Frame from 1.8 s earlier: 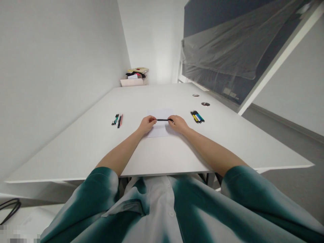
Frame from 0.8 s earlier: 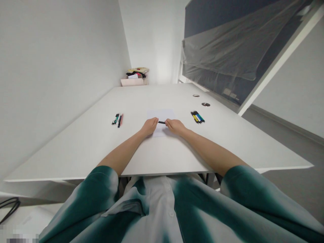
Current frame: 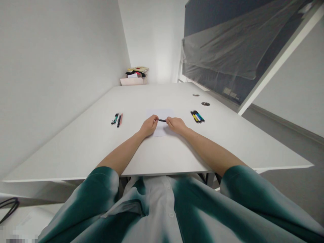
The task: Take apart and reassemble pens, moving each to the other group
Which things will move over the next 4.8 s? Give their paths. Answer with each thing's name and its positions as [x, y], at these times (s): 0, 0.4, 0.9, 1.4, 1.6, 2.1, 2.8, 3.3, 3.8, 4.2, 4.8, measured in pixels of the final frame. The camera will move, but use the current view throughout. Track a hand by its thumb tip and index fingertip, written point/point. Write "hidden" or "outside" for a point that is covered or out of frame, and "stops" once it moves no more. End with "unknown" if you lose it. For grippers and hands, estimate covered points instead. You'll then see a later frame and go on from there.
black pen barrel: [164, 121] [162, 121] [165, 122] [165, 122] [165, 122] [165, 122] [166, 122] [166, 122] [169, 121] [176, 118] [170, 122]
small pen tip cone: hidden hidden hidden hidden hidden hidden hidden hidden hidden [147, 119] [154, 123]
left hand: [157, 121]/[159, 120] [156, 120]/[157, 122] [157, 122]/[159, 120] [157, 122]/[159, 123] [157, 121]/[159, 122] [157, 123]/[159, 121] [158, 123]/[160, 121] [157, 123]/[159, 122] [153, 121]/[155, 121] [147, 120]/[149, 120] [154, 123]/[156, 123]
right hand: [165, 121]/[166, 123] [164, 122]/[164, 123] [166, 123]/[165, 121] [166, 124]/[165, 122] [166, 124]/[164, 122] [166, 123]/[165, 121] [167, 124]/[165, 122] [167, 124]/[165, 121] [169, 123]/[168, 121] [176, 120]/[174, 118] [171, 123]/[168, 122]

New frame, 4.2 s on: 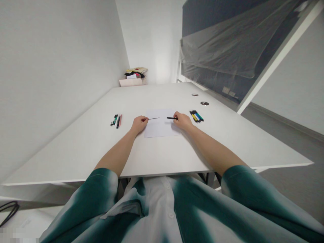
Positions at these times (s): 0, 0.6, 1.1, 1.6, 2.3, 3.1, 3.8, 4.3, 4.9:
black pen barrel: [174, 118] [168, 122] stops
thin pen ink refill: [153, 118] [160, 123] [159, 122] [161, 123] [163, 126] [164, 126] stops
small pen tip cone: [146, 119] [153, 123] [153, 123] [156, 123] [156, 124] [156, 126] stops
left hand: [147, 121]/[149, 120] [153, 124]/[156, 123] [152, 123]/[155, 123] [156, 124]/[159, 124] [155, 125]/[157, 124] [156, 126]/[158, 126] [151, 123]/[152, 121] [144, 122]/[143, 121] [144, 122]/[143, 121]
right hand: [175, 120]/[173, 118] [171, 123]/[167, 123] [171, 124]/[168, 122] [165, 124]/[164, 125] [165, 126]/[165, 126] [167, 124]/[166, 125] [176, 117]/[175, 118] [177, 120]/[176, 119] [178, 120]/[176, 119]

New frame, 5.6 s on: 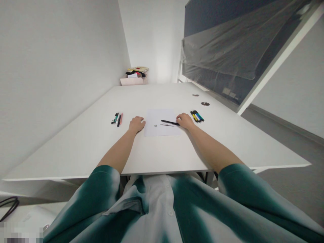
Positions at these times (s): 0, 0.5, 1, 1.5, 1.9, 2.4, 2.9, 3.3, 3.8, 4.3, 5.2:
left hand: [144, 122]/[143, 120] [144, 122]/[143, 120] [144, 122]/[143, 120] [144, 122]/[144, 118] [160, 125]/[161, 123] [159, 124]/[159, 125] [156, 124]/[156, 124] [156, 125]/[156, 125] [158, 125]/[159, 126] stops
right hand: [178, 119]/[177, 119] [176, 118]/[174, 118] [166, 125]/[166, 126] [167, 125]/[166, 126] [165, 125]/[164, 125] [163, 125]/[162, 124] [165, 124]/[164, 126] [165, 123]/[164, 124] [164, 124]/[162, 125] [164, 125]/[161, 125] [164, 126]/[162, 126]

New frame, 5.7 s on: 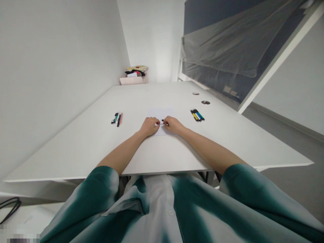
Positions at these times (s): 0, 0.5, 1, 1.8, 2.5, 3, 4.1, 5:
black pen barrel: [163, 120] [163, 120] [163, 120] [163, 120] [172, 119] [172, 119] [165, 122] [166, 122]
thin pen ink refill: [163, 124] [162, 123] [163, 124] [158, 122] [156, 120] [156, 120] hidden hidden
left hand: [159, 126]/[160, 125] [159, 125]/[160, 125] [159, 125]/[162, 125] [155, 123]/[156, 124] [151, 121]/[153, 122] [151, 122]/[152, 122] [156, 123]/[157, 123] [156, 122]/[158, 121]
right hand: [166, 126]/[162, 125] [165, 125]/[163, 125] [165, 125]/[162, 126] [172, 119]/[168, 119] [172, 119]/[170, 119] [172, 119]/[169, 119] [166, 123]/[163, 123] [167, 122]/[163, 122]

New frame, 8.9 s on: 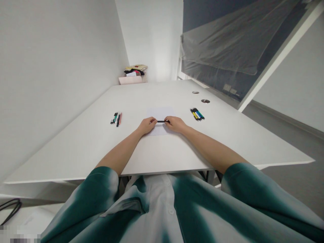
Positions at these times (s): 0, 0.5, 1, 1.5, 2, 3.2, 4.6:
black pen barrel: [165, 122] [165, 122] [164, 121] [164, 122] [164, 122] [164, 120] [164, 114]
right hand: [165, 123]/[164, 122] [167, 124]/[164, 122] [166, 122]/[163, 123] [167, 123]/[164, 121] [166, 123]/[164, 122] [166, 122]/[164, 120] [174, 109]/[167, 111]

